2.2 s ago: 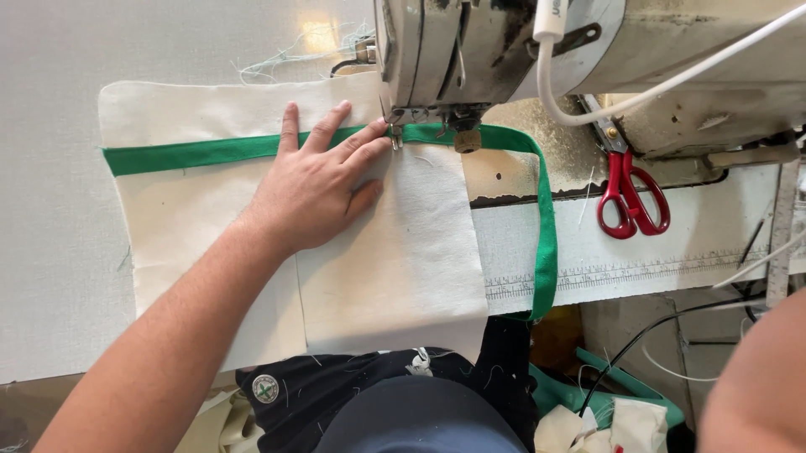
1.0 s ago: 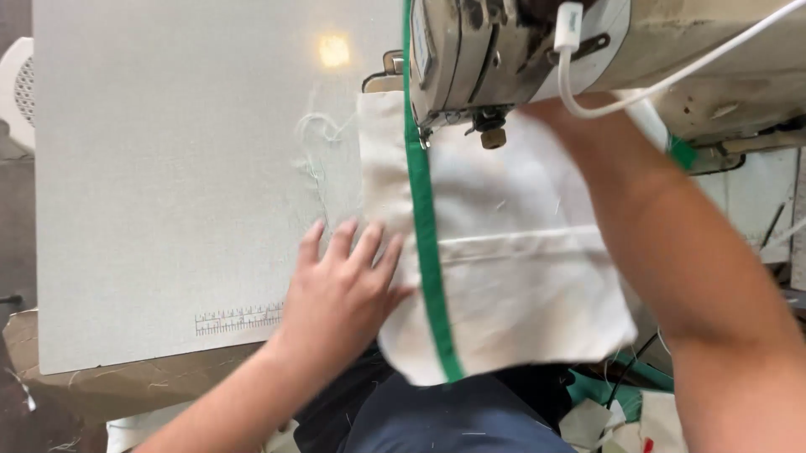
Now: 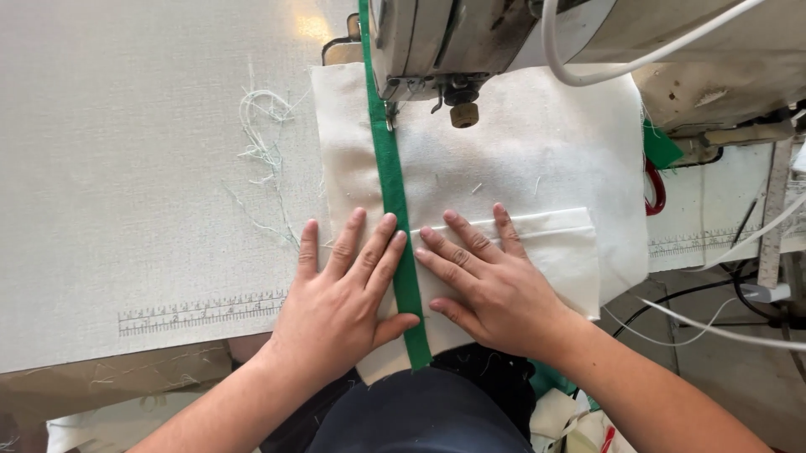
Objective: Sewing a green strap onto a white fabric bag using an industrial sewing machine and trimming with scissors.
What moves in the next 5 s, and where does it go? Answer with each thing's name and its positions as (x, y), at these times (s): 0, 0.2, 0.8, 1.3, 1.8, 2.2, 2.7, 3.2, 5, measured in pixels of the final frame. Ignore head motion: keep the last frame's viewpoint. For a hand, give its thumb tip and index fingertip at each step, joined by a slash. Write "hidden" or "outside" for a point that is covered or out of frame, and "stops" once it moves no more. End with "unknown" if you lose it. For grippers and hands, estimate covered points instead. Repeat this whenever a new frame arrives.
white fabric bag panel: (485, 214) (478, 203) (467, 147) (471, 138) (469, 110) (474, 101) (481, 91) (492, 103) outside
green strap: (393, 189) (390, 185) (386, 152) (383, 149) (382, 150) (382, 148) (378, 126) (377, 117) outside
left hand: (421, 319)/(403, 233) (418, 308)/(399, 218) (406, 244)/(387, 159) (404, 268)/(387, 173) (399, 221)/(385, 128) (395, 216)/(380, 127) (391, 158)/(379, 84) (387, 143)/(377, 70) (208, 6)/outside
right hand: (430, 304)/(415, 249) (426, 291)/(410, 234) (415, 233)/(405, 178) (414, 268)/(406, 194) (407, 222)/(406, 151) (413, 219)/(405, 154) (407, 157)/(400, 111) (697, 143)/(727, 122) unknown

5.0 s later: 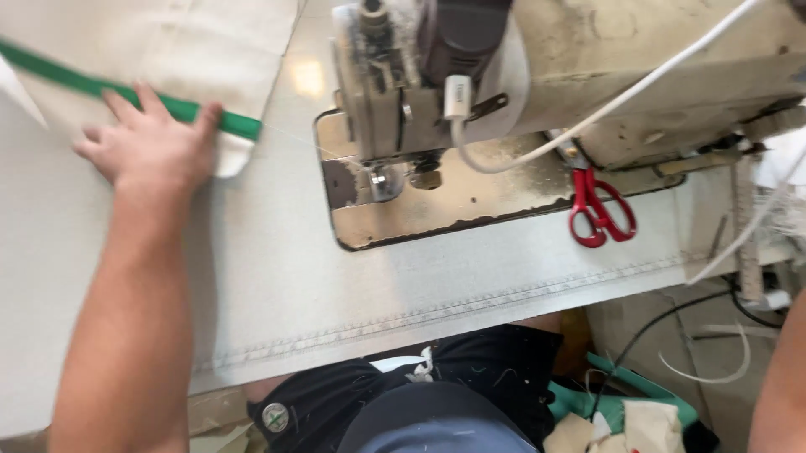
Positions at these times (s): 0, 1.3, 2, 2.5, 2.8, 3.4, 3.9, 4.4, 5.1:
white fabric bag panel: (157, 57) (152, 292) (154, 308) (156, 311) (155, 316) (119, 303) (141, 183) (135, 214) (135, 214)
green strap: (88, 84) (183, 413) (204, 448) (205, 440) (206, 439) (256, 287) (203, 281) (231, 226) (235, 265)
red-handled scissors: (589, 191) (589, 191) (454, 367) (387, 364) (394, 361) (565, 206) (592, 178) stops
left hand: (228, 102)/(148, 83) (340, 296)/(295, 240) (362, 322)/(294, 259) (367, 328)/(296, 263) (367, 327)/(297, 262) (287, 289)/(228, 233) (266, 165)/(237, 115) (386, 229)/(385, 191) (253, 390)/(252, 382)

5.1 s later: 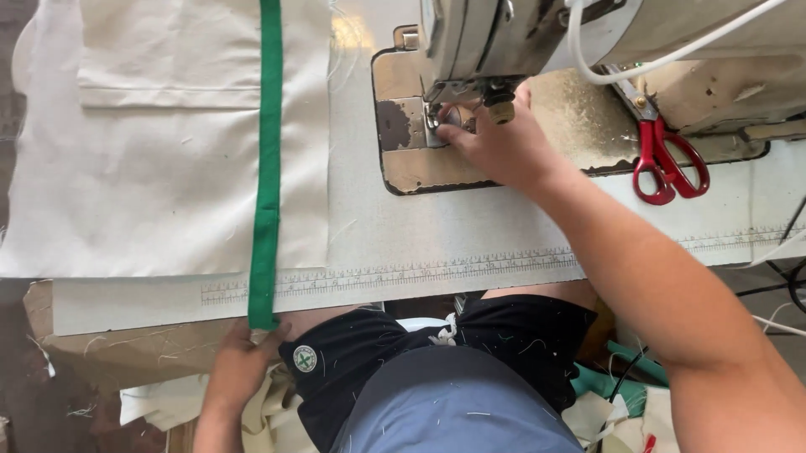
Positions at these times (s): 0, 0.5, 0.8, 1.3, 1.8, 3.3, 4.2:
white fabric bag panel: (170, 126) (170, 126) (170, 126) (170, 126) (170, 126) (247, 195) (249, 187)
green strap: (267, 208) (273, 224) (312, 247) (376, 249) (391, 283) (342, 196) (348, 192)
left hand: (281, 326)/(279, 320) (271, 388)/(282, 386) (358, 401)/(353, 413) outside (283, 438)/(261, 444) (281, 107)/(256, 59) (295, 96)/(262, 44)
right hand: (440, 129)/(446, 118) (547, 118)/(546, 119) (367, 365)/(332, 368) (385, 432)/(355, 363) outside/(320, 435) (352, 299)/(346, 268) (361, 303)/(350, 266)

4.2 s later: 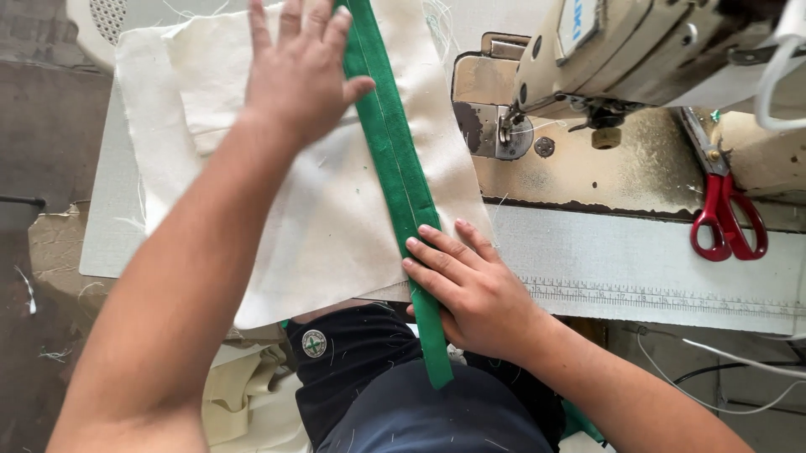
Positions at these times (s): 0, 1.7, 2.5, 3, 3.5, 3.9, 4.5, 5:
white fabric bag panel: (309, 164) (308, 169) (277, 163) (281, 166) (312, 157) (425, 199) (376, 209) (338, 234)
green strap: (405, 189) (411, 211) (405, 188) (405, 185) (423, 201) (457, 199) (460, 233) (386, 333)
left hand: (377, 82)/(354, 23) (416, 235)/(401, 142) (414, 240)/(397, 140) (416, 238)/(398, 141) (430, 253)/(414, 152) (469, 186)/(448, 120) (466, 213)/(448, 143) (327, 256)/(322, 215)
right hand: (407, 305)/(404, 266) (803, 345)/(793, 300) (415, 207)/(412, 209) (408, 211)/(403, 213) (744, 209)/(729, 218) outside outside (366, 194)/(374, 146)

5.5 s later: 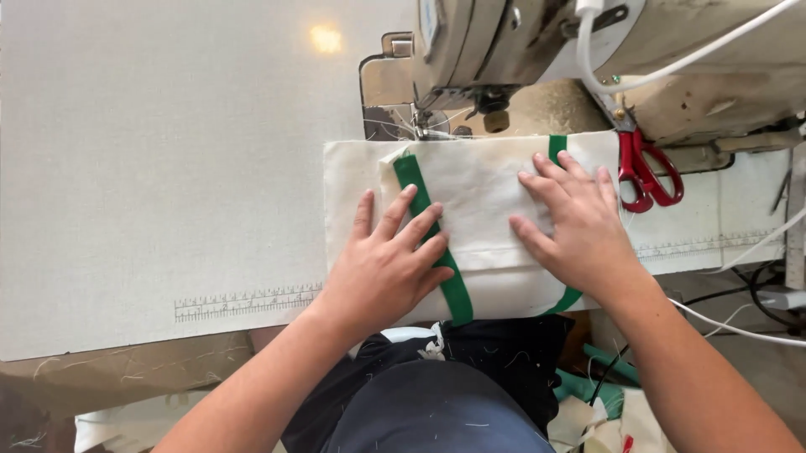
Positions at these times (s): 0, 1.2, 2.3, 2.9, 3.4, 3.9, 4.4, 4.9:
white fabric bag panel: (472, 233) (487, 232) (508, 216) stops
green strap: (441, 252) (417, 257) (429, 252) (451, 241) (438, 242) (436, 243) (429, 242) (427, 237)
left hand: (455, 271)/(443, 238) (424, 255)/(416, 228) (421, 247)/(423, 232) (426, 245)/(434, 205) (423, 243)/(412, 184) (411, 245)/(405, 162) (409, 249)/(402, 165) (415, 237)/(411, 174)
right hand: (510, 223)/(520, 174) (451, 233)/(447, 183) (425, 219)/(422, 167) (458, 207)/(447, 199) (444, 215)/(429, 196) (437, 218)/(420, 190) (428, 227)/(414, 194) (427, 239)/(425, 189)

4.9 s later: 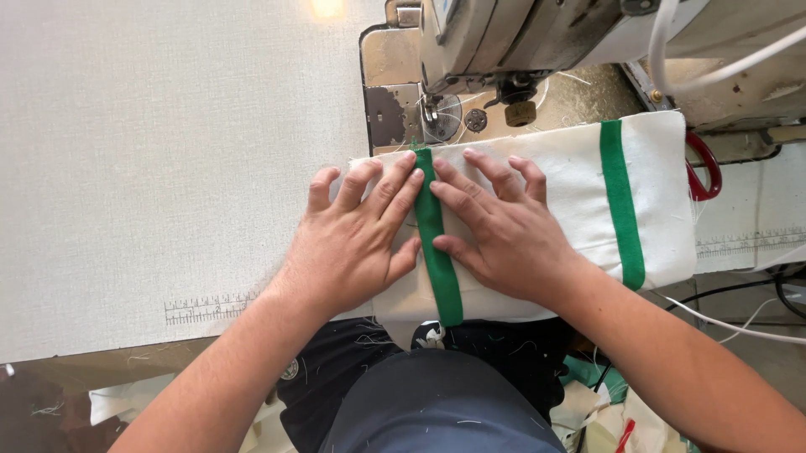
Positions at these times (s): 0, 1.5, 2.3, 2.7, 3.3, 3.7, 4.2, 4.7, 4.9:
white fabric bag panel: (526, 220) (519, 233) (516, 226) (523, 225) (528, 236) (522, 251) (519, 236) (513, 224) (514, 207)
green strap: (435, 239) (438, 245) (438, 243) (441, 242) (441, 282) (441, 297) (435, 268) (432, 237) (431, 226)
left hand: (422, 240)/(419, 169) (449, 223)/(428, 133) (452, 219)/(431, 133) (470, 328)/(419, 298) (457, 418)/(439, 344) (390, 293)/(384, 254) (436, 247)/(419, 197) (441, 248)/(425, 177) (439, 226)/(421, 155)
right hand: (435, 241)/(434, 186) (677, 152)/(693, 125) (651, 190)/(657, 158) (483, 248)/(480, 220) (458, 302)/(471, 248) (446, 325)/(434, 310) (460, 318)/(434, 303) (445, 298)/(439, 236) (445, 275)/(438, 214)

